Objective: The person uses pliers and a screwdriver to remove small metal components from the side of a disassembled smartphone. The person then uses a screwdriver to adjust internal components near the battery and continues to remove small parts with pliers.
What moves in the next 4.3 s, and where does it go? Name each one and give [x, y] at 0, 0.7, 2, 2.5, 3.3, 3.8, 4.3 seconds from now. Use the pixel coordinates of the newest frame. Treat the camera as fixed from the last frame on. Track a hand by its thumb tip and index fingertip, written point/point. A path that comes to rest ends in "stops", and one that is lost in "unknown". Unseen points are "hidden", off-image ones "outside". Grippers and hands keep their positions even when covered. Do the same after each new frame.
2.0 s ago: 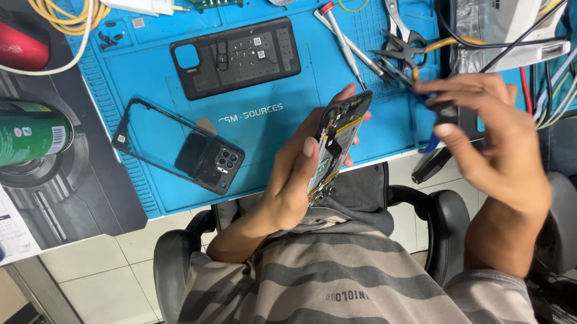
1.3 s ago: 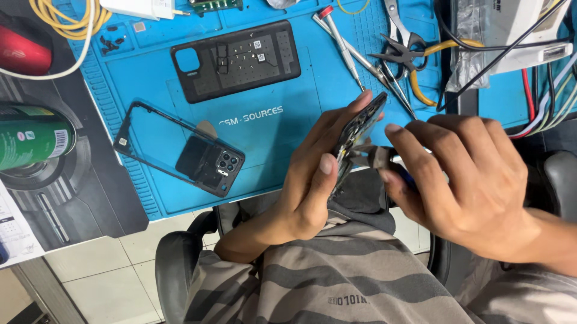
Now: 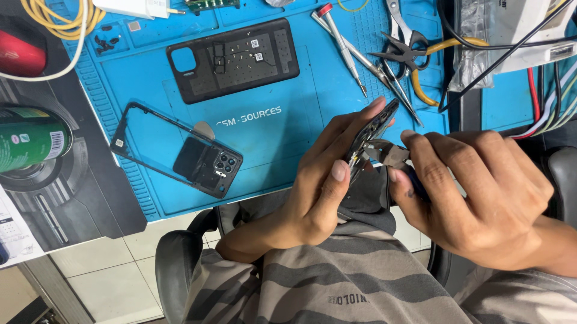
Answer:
disassembled smartphone body: [364, 146] [366, 157] [361, 164] [350, 179] [319, 219] stops
blue-handled cutting pliers: [397, 158] [407, 149] [410, 142] [409, 151] [405, 179] [406, 182] [408, 186]
left hand: [342, 162]/[369, 112] [346, 154]/[382, 116] [349, 149]/[385, 119] [352, 158]/[372, 170] [358, 190]/[323, 208] [364, 185]/[333, 213] [363, 189]/[323, 210]
right hand: [398, 160]/[413, 133] [421, 160]/[426, 127] [435, 149]/[435, 113] [437, 153]/[435, 121] [436, 183]/[434, 154] [437, 192]/[433, 163] [441, 198]/[437, 165]

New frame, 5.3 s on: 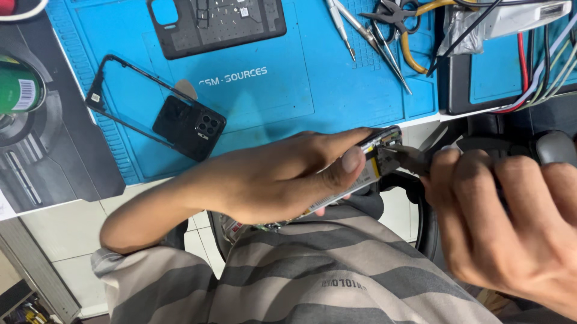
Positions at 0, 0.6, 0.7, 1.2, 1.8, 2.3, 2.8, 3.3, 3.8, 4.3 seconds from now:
disassembled smartphone body: [332, 191] [381, 166] [381, 163] [381, 151] [378, 145] [378, 144] [373, 147] [378, 150] [377, 140] [370, 140]
blue-handled cutting pliers: [415, 162] [411, 184] [408, 182] [406, 179] [400, 172] [400, 172] [397, 172] [403, 178] [397, 174] [395, 165]
left hand: [359, 161]/[386, 143] [351, 222]/[395, 127] [354, 223]/[395, 129] [365, 221]/[383, 123] [364, 219]/[375, 116] [366, 219]/[373, 119] [357, 210]/[375, 115] [366, 218]/[379, 121] [358, 221]/[370, 113] [364, 206]/[368, 110]
right hand: [447, 174]/[459, 145] [404, 184]/[419, 160] [399, 180]/[418, 161] [395, 178]/[420, 159] [392, 171]/[409, 151] [395, 171]/[410, 152] [388, 175]/[406, 155] [396, 187]/[414, 161] [393, 182]/[412, 162] [394, 173]/[413, 150]

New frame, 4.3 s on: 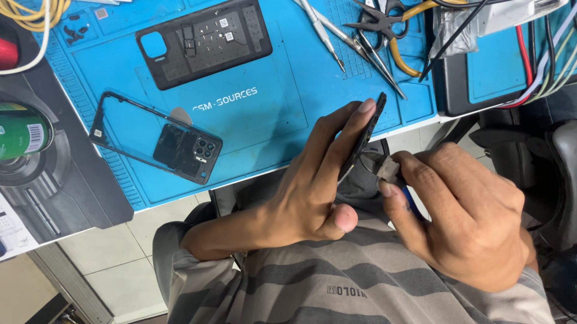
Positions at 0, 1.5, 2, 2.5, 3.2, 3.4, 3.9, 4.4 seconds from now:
disassembled smartphone body: [359, 148] [360, 179] [363, 172] [359, 174] [351, 180] [345, 183] [350, 180] [364, 175]
blue-handled cutting pliers: [389, 171] [402, 170] [399, 168] [404, 159] [410, 159] [406, 157] [405, 157] [414, 165]
left hand: [356, 218]/[356, 116] [309, 196]/[386, 124] [321, 201]/[382, 118] [318, 192]/[382, 125] [338, 183]/[371, 135] [339, 175]/[372, 125] [319, 185]/[380, 134] [336, 200]/[387, 127]
right hand: [389, 178]/[406, 154] [409, 180]/[424, 150] [402, 177]/[422, 153] [417, 166]/[425, 139] [436, 172]/[437, 140] [433, 168]/[433, 136] [422, 172]/[432, 135] [424, 176]/[440, 138]

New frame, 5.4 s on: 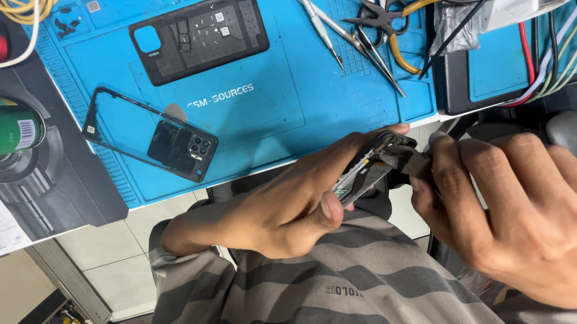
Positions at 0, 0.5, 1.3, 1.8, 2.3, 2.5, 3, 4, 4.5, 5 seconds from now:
disassembled smartphone body: [365, 174] [372, 172] [375, 168] [366, 173] [363, 173] [366, 174] [362, 165] [361, 170] [362, 176] [317, 204]
left hand: [333, 203]/[386, 126] [344, 209]/[390, 127] [357, 220]/[391, 128] [353, 209]/[382, 126] [357, 180]/[373, 133] [353, 190]/[373, 138] [345, 185]/[383, 129] [352, 183]/[359, 132] [351, 182]/[362, 143] [356, 175]/[334, 195]
right hand: [429, 175]/[443, 136] [429, 183]/[451, 143] [430, 187]/[449, 160] [426, 183]/[443, 153] [439, 174]/[450, 142] [443, 178]/[455, 145] [435, 172]/[460, 140] [441, 166]/[452, 134] [444, 164]/[446, 135] [435, 178]/[456, 148]

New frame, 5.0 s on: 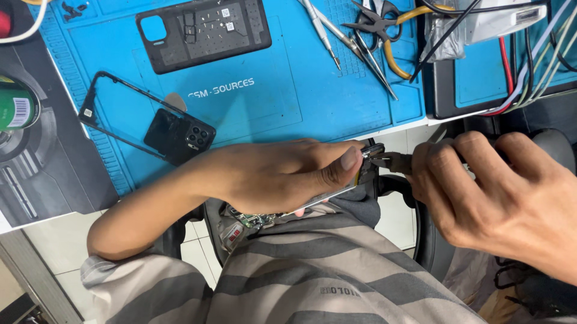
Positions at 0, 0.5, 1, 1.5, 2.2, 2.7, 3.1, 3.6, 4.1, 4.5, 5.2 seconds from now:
disassembled smartphone body: [314, 194] [312, 192] [314, 198] [319, 194] [363, 163] [344, 128] [324, 117] [334, 128] [242, 86] [219, 97] [290, 110]
blue-handled cutting pliers: [402, 164] [403, 176] [401, 174] [416, 191] [417, 194] [402, 130] [392, 97] [465, 97] [379, 72] [310, 83] [310, 78]
silver screwdriver with red cap: [321, 31] [321, 31] [321, 31] [321, 31] [321, 31] [321, 31] [321, 31] [321, 31] [321, 31] [321, 31] outside
left hand: [354, 163]/[329, 190] [347, 151]/[334, 187] [362, 163]/[325, 192] [325, 161]/[357, 151] [317, 175]/[402, 131] [324, 165]/[370, 84] [264, 128]/[353, 66] [238, 92]/[368, 75] [170, 77]/[223, 23] [148, 92]/[188, 39] [236, 86]/[292, 41]
right hand: [425, 176]/[445, 149] [431, 187]/[443, 160] [441, 183]/[446, 166] [463, 207]/[455, 176] [389, 178]/[410, 159] [388, 116]/[392, 94] [373, 94]/[377, 77] [417, 99]/[431, 96] [365, 114]/[375, 35] [308, 110]/[314, 69] outside

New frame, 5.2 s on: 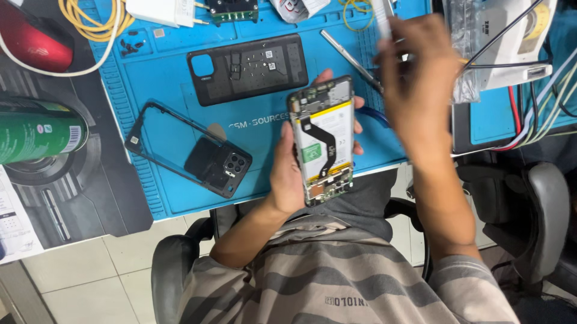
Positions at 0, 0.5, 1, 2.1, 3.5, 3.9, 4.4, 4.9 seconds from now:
disassembled smartphone body: [325, 141] [372, 151] [378, 148] [327, 137] [283, 136] [284, 136] [287, 136] [291, 133]
silver screwdriver with red cap: [383, 22] [493, 146] [484, 160] [408, 126] [286, 71] [288, 65] [290, 63] [294, 68]
left hand: [280, 120]/[327, 77] [340, 139]/[369, 93] [350, 141]/[374, 94] [289, 122]/[315, 74] [239, 118]/[256, 75] [238, 119]/[257, 76] [241, 118]/[258, 73] [246, 117]/[260, 76]
right hand: [389, 43]/[391, 26] [445, 141]/[522, 144] [430, 144]/[506, 145] [398, 126]/[458, 115] [286, 58]/[297, 11] [283, 50]/[302, 3] [290, 50]/outside [295, 50]/[307, 12]

